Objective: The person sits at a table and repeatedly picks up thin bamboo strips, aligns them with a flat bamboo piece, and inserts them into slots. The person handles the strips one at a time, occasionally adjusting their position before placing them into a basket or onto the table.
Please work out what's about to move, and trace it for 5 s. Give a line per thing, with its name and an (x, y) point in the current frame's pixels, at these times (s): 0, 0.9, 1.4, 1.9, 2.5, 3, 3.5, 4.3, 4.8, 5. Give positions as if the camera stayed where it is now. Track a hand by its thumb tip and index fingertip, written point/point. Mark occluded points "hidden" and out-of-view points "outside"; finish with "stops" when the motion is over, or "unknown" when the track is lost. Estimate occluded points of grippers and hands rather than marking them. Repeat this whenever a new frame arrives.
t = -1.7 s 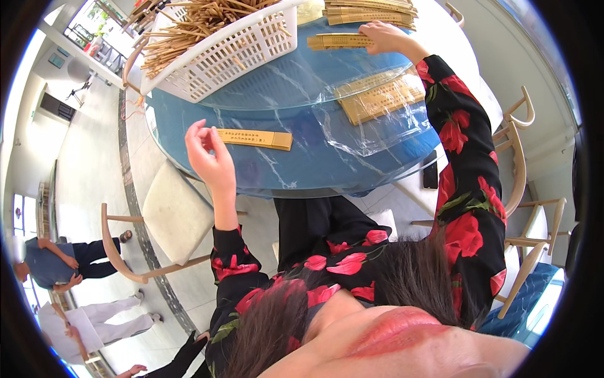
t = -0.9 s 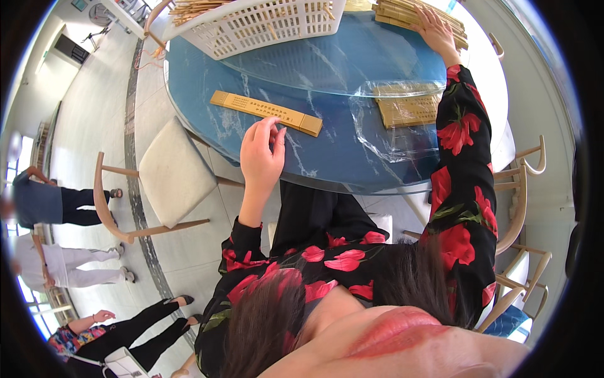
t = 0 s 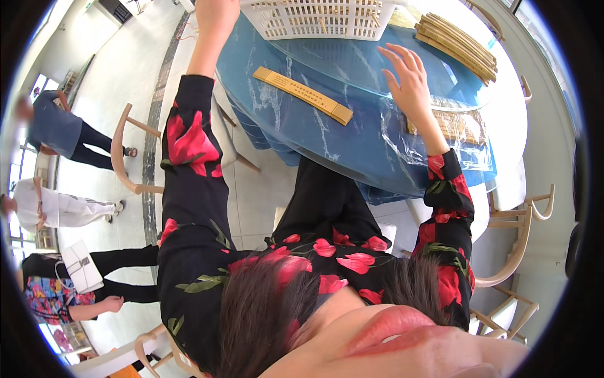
pair of bamboo chopsticks: hidden hidden outside (365, 82) (374, 97) (383, 100) (395, 96) (392, 97) stops
left hand: outside outside outside (291, 101)/(295, 96) (308, 95)/(320, 87) (318, 90)/(333, 87) (327, 101)/(335, 95) (321, 99)/(332, 95) stops
right hand: (387, 71)/(380, 49) (391, 89)/(381, 72) (389, 89)/(378, 75) (340, 102)/(326, 75) (364, 97)/(362, 88) (367, 99)/(371, 95) (377, 90)/(383, 90) (373, 93)/(380, 92) stops

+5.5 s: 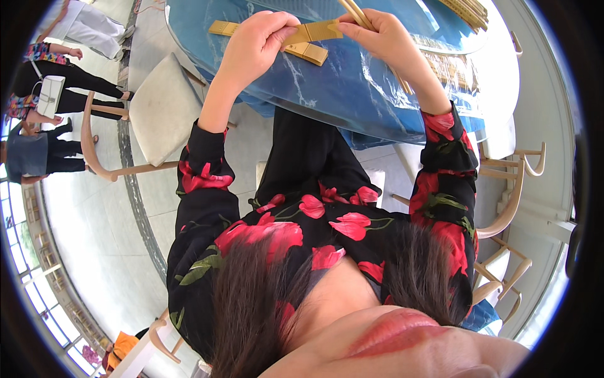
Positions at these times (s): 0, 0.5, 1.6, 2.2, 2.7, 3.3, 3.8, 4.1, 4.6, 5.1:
pair of bamboo chopsticks: (377, 40) (374, 50) (369, 65) (408, 74) (412, 74) (406, 74) (397, 84) (391, 92) stops
gold paper chopstick sleeve: (286, 35) (292, 46) (287, 54) (280, 54) (281, 58) (275, 57) (262, 58) (272, 43) (281, 20) (277, 37)
left hand: (292, 29)/(295, 27) (316, 48)/(313, 42) (330, 68)/(333, 53) (324, 60)/(321, 46) (322, 67)/(322, 50) (321, 55)/(324, 52) (326, 52)/(328, 49) (332, 35)/(333, 32) (307, 34)/(323, 23) (318, 58)/(335, 54)
right hand: (335, 27)/(337, 27) (337, 47)/(338, 49) (337, 60)/(343, 63) (376, 70)/(374, 54) (376, 72)/(372, 57) (370, 73)/(365, 58) (368, 78)/(344, 55) (367, 81)/(340, 51) (356, 80)/(338, 47) (364, 81)/(343, 41)

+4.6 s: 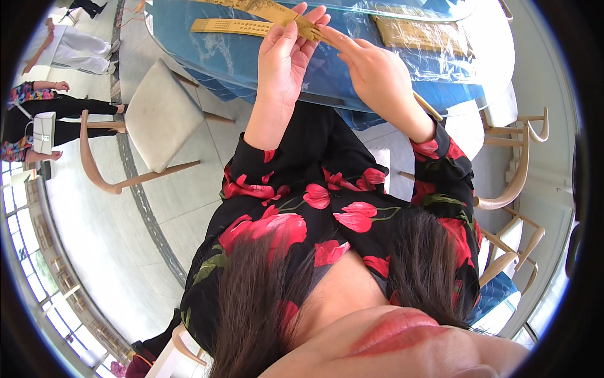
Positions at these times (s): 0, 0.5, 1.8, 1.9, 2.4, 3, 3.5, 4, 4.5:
pair of bamboo chopsticks: (379, 68) (380, 68) (294, 57) (294, 56) (293, 69) hidden hidden hidden hidden
gold paper chopstick sleeve: (260, 9) (258, 26) outside outside (239, 32) (280, 40) (346, 1) outside outside
left hand: (288, 18)/(303, 6) (304, 41)/(320, 35) (242, 20)/(247, 31) (258, 25)/(266, 38) (238, 23)/(261, 11) (292, 51)/(307, 66) (357, 79)/(368, 86) (326, 72)/(337, 78) outside
right hand: (346, 58)/(322, 27) (354, 58)/(326, 20) (333, 111)/(343, 123) (330, 106)/(339, 117) (319, 105)/(329, 103) (316, 104)/(314, 121) (341, 53)/(338, 40) outside outside

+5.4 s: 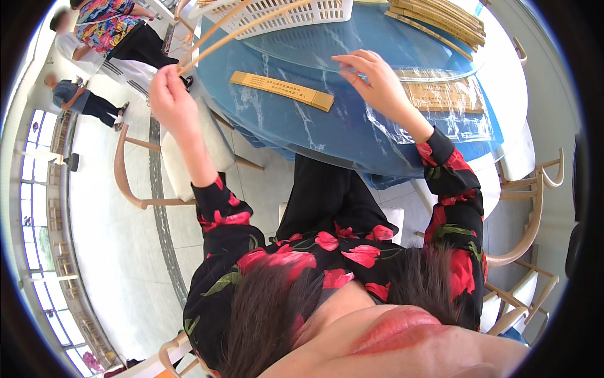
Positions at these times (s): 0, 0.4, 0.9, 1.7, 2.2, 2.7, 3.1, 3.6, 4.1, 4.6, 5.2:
pair of bamboo chopsticks: (236, 25) (340, 70) (327, 81) (375, 82) (397, 85) (377, 87) (384, 88) (380, 94) (379, 97) (383, 97) (383, 103)
gold paper chopstick sleeve: (282, 88) (282, 88) (282, 88) (282, 88) (285, 88) (300, 82) (302, 84) (300, 92) stops
left hand: (174, 68)/(180, 67) (273, 100)/(279, 103) (283, 106)/(287, 98) (309, 96)/(312, 83) (305, 94)/(308, 87) (314, 81)/(318, 77) (316, 80)/(318, 78) (323, 92)/(325, 86) (334, 98)/(336, 87) (341, 108)/(344, 84) (339, 104)/(342, 86)
right hand: (342, 73)/(335, 58) (351, 59)/(330, 65) (353, 57)/(344, 68) (347, 92)/(340, 83) (355, 78)/(360, 76) (341, 78)/(347, 78) (345, 84)/(351, 88) (342, 97)/(337, 93) (344, 97)/(349, 96) stops

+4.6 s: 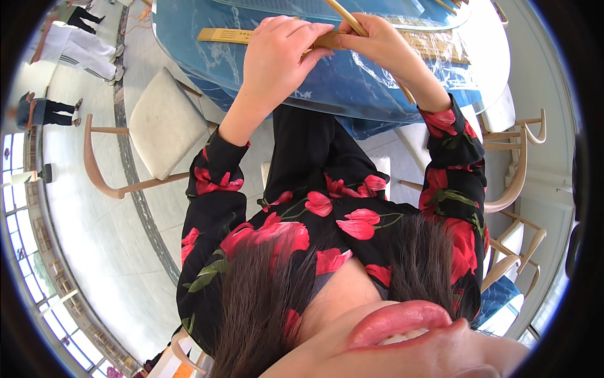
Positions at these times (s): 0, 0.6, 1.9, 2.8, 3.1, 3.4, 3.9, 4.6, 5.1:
pair of bamboo chopsticks: (372, 43) (372, 48) (415, 44) (406, 51) (407, 52) (390, 42) (378, 61) hidden hidden
gold paper chopstick sleeve: (286, 36) (285, 40) (273, 55) (277, 55) (280, 35) (261, 51) (280, 43) (300, 44) (308, 50)
left hand: (326, 54)/(330, 28) (325, 49)/(329, 30) (319, 53)/(316, 32) (312, 36)/(315, 35) (326, 42)/(332, 20) (301, 35)/(301, 31) (327, 47)/(332, 41) (332, 51)/(340, 42) (339, 58)/(342, 51)
right hand: (332, 40)/(337, 39) (330, 41)/(332, 42) (365, 44)/(345, 27) (352, 49)/(338, 15) (346, 45)/(341, 11) (349, 45)/(349, 20) (368, 61)/(373, 55) (374, 63)/(374, 79) (375, 66)/(363, 83)

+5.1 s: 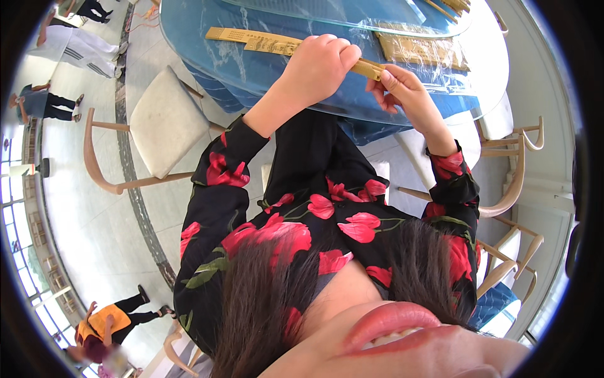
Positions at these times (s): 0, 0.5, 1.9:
gold paper chopstick sleeve: (260, 39) (260, 39) (271, 45)
left hand: (345, 62)/(348, 55) (343, 58)/(360, 43) (279, 38)/(278, 35)
right hand: (379, 71)/(367, 87) (378, 65)/(370, 77) (380, 19)/(367, 8)

